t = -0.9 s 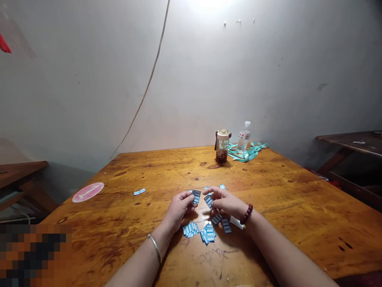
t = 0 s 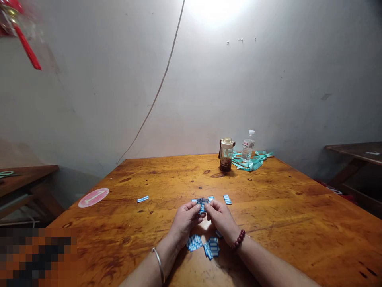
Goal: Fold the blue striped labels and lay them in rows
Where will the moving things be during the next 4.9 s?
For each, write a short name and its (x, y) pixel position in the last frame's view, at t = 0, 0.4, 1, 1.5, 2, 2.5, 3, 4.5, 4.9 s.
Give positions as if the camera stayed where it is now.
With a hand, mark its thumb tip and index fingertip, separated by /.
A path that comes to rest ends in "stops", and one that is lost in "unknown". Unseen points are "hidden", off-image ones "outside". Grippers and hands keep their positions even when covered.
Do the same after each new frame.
right hand: (206, 204)/(209, 214) (206, 204)/(208, 205) (208, 203)/(210, 207) (207, 204)/(208, 206) (207, 205)/(208, 206) (208, 205)/(208, 207) (207, 205)/(208, 205) (207, 205)/(210, 207) (207, 205)/(205, 205)

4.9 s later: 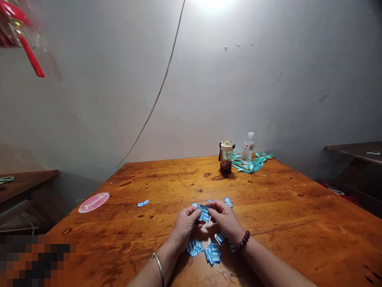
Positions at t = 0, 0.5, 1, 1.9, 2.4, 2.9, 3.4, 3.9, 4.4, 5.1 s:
stack of blue striped labels: (204, 213) (205, 215) (205, 216) (203, 215) (201, 219) (204, 214) (204, 212) (206, 210) (229, 199) (237, 219)
right hand: (208, 210)/(206, 209) (209, 210)/(208, 213) (211, 211)/(209, 214) (210, 215)/(204, 209) (209, 215)/(207, 218) (210, 211)/(208, 213) (208, 211)/(206, 216) (209, 208)/(209, 211) (230, 194)/(231, 198) (237, 215)/(237, 215)

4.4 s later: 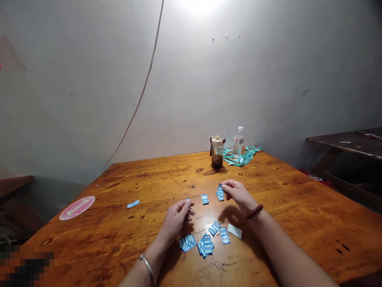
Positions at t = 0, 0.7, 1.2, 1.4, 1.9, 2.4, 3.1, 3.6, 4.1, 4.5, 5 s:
stack of blue striped labels: (220, 192) (228, 211) hidden hidden hidden hidden (227, 212) stops
blue striped label: (214, 228) (214, 228) (214, 228) (214, 230) (211, 229) (204, 215) hidden hidden hidden hidden hidden
stack of blue striped labels: (205, 246) (205, 246) (205, 246) (205, 246) (206, 248) (191, 212) (195, 211) (195, 211) (196, 207) (196, 212) (195, 206)
left hand: (192, 203)/(195, 206) (189, 202)/(192, 204) (195, 208)/(195, 215) (196, 210)/(197, 216) (211, 253)/(207, 242) (194, 207)/(192, 210) (194, 208)/(197, 207) (198, 212)/(199, 209) (196, 209)/(196, 204) (198, 211)/(200, 209) (195, 209)/(195, 205)
right hand: (220, 188)/(222, 191) (228, 207)/(229, 207) (222, 224)/(216, 219) (220, 230)/(215, 225) (220, 226)/(217, 226) (209, 216)/(205, 212) (198, 209)/(199, 209) (198, 213)/(192, 205) (202, 203)/(204, 208) (200, 208)/(201, 210) (201, 204)/(204, 207)

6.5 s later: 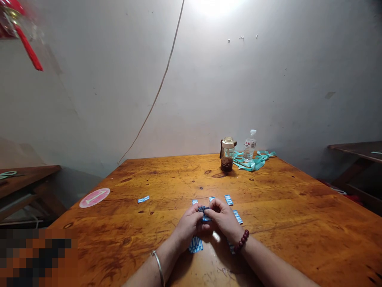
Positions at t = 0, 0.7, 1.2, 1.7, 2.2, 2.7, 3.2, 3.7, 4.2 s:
left hand: (207, 215)/(208, 211) (210, 224)/(213, 210) (204, 208)/(208, 203) (203, 208)/(209, 214) (203, 206)/(208, 214) (210, 215)/(212, 216) (202, 206)/(202, 208) (205, 210)/(204, 213) (208, 214)/(207, 218)
right hand: (207, 209)/(211, 212) (206, 211)/(209, 213) (209, 208)/(206, 214) (208, 209)/(202, 214) (208, 210)/(204, 213) (212, 212)/(212, 217) (239, 248)/(233, 240) (205, 216)/(208, 219) (208, 216)/(210, 215)

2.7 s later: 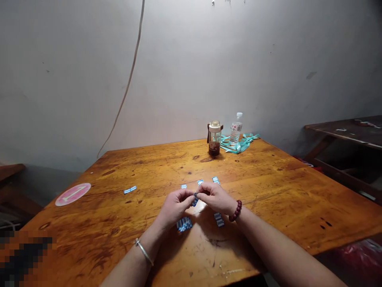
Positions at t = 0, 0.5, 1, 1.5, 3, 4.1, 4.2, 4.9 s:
stack of blue striped labels: (195, 200) (188, 192) (188, 198) (192, 200) (187, 199) (190, 195) stops
left hand: (196, 198)/(198, 198) (188, 190)/(188, 192) (191, 194)/(191, 196) (194, 197)/(194, 200) (188, 193)/(194, 197) (185, 191)/(192, 196) (186, 191)/(193, 196) (189, 191)/(192, 198)
right hand: (198, 194)/(198, 199) (223, 222)/(218, 216) (192, 199)/(194, 201) (194, 199)/(196, 198) (193, 193)/(186, 194) (191, 194)/(196, 193) (191, 195)/(196, 194) (193, 193)/(190, 189)

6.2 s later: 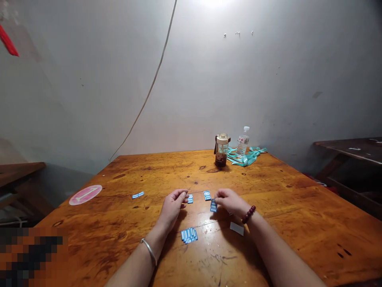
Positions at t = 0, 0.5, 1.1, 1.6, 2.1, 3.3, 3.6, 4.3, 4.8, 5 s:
stack of blue striped labels: (214, 206) (210, 213) (212, 216) (212, 216) (212, 216) (212, 216) (212, 216) (212, 216) hidden hidden
blue striped label with white back: (237, 228) (236, 227) (235, 226) (209, 207) (207, 196) (229, 180) (204, 205) (201, 204) hidden hidden
stack of blue striped labels: (189, 235) (189, 235) (189, 235) (189, 235) (189, 235) (193, 209) (194, 207) (200, 208) (202, 206) (202, 209)
left hand: (187, 192)/(189, 191) (192, 198)/(195, 197) (194, 200)/(196, 201) (199, 205)/(201, 206) (196, 213)/(195, 215) (195, 203)/(193, 205) (196, 198)/(194, 201) (200, 206)/(203, 203) (203, 209)/(205, 196) (202, 209)/(204, 196)
right hand: (217, 200)/(216, 202) (215, 205)/(212, 205) (243, 227)/(241, 231) (212, 215)/(213, 216) (208, 196)/(210, 200) (229, 181)/(230, 177) (206, 201)/(204, 200) (204, 204)/(202, 202) (203, 207)/(198, 202) (203, 206)/(204, 210)

